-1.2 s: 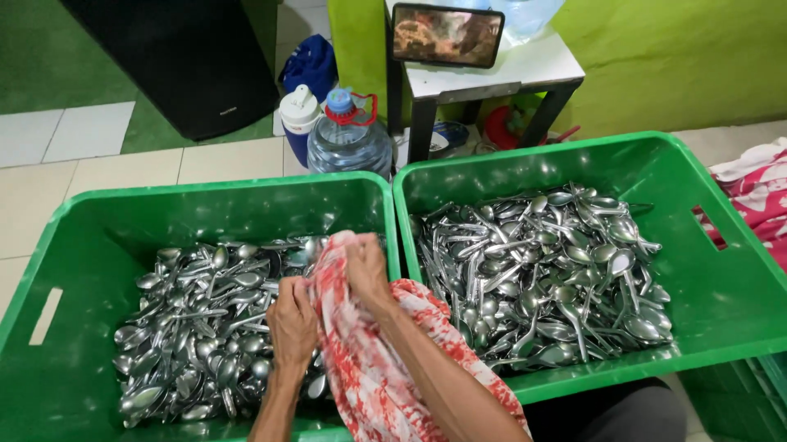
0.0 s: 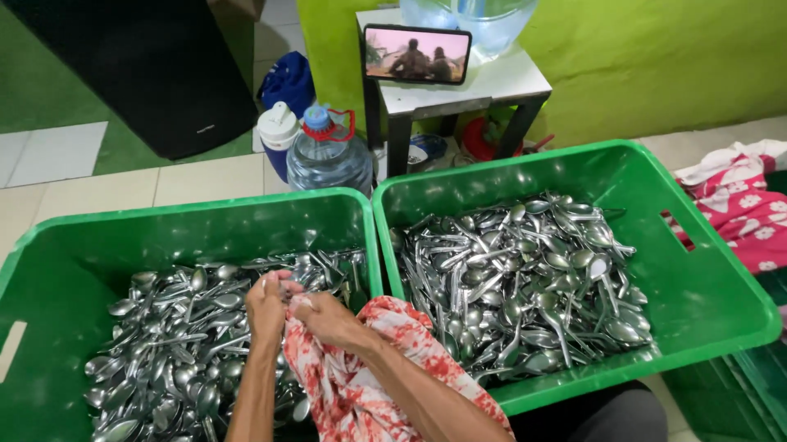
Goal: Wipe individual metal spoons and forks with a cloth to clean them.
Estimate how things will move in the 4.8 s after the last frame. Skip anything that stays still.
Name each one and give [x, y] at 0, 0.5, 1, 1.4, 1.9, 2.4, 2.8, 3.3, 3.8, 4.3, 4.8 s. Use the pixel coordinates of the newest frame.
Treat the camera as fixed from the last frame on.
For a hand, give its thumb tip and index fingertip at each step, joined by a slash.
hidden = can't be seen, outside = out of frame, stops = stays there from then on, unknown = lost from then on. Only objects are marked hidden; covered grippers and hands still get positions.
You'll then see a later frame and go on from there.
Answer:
metal spoon: hidden hidden [255, 306] [281, 309] [305, 291] [303, 281] [312, 276] [288, 305] hidden hidden hidden
left hand: [273, 274]/[292, 273] [290, 274]/[309, 281] [238, 291]/[250, 288] [261, 292]/[276, 280] [305, 298]/[308, 330] [296, 291]/[304, 315] [306, 292]/[305, 323] [241, 296]/[256, 283] [311, 267]/[314, 258] [275, 350]/[266, 337] [263, 299]/[260, 308]
right hand: [294, 315]/[300, 328] [294, 309]/[285, 299] [290, 347]/[278, 337] [299, 311]/[303, 324] [318, 272]/[308, 271] [348, 251]/[324, 260] [314, 272]/[330, 289] [288, 309]/[306, 330] [301, 323]/[311, 340] [323, 342]/[304, 315] [310, 300]/[311, 301]

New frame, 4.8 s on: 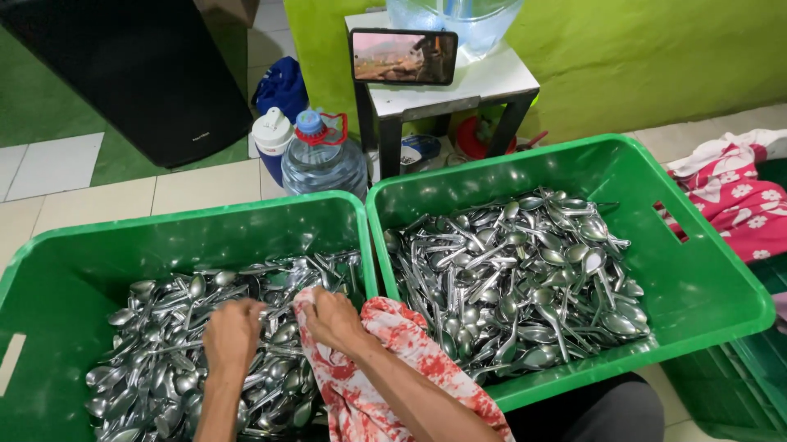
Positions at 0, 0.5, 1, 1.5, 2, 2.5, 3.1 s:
metal spoon: [264, 308] [295, 303] [296, 289] [299, 299] [296, 297] [303, 299] [312, 270]
left hand: [261, 305]/[258, 314] [288, 329]/[301, 325] [286, 318]/[297, 326] [293, 325]/[301, 334] [288, 318]/[305, 333] [304, 320]/[313, 341] [307, 328]/[311, 342]
right hand: [307, 304]/[308, 305] [307, 279]/[308, 297] [296, 292]/[297, 296] [305, 275]/[307, 284] [304, 279]/[305, 271] [311, 267]/[324, 294] [317, 266]/[321, 288]

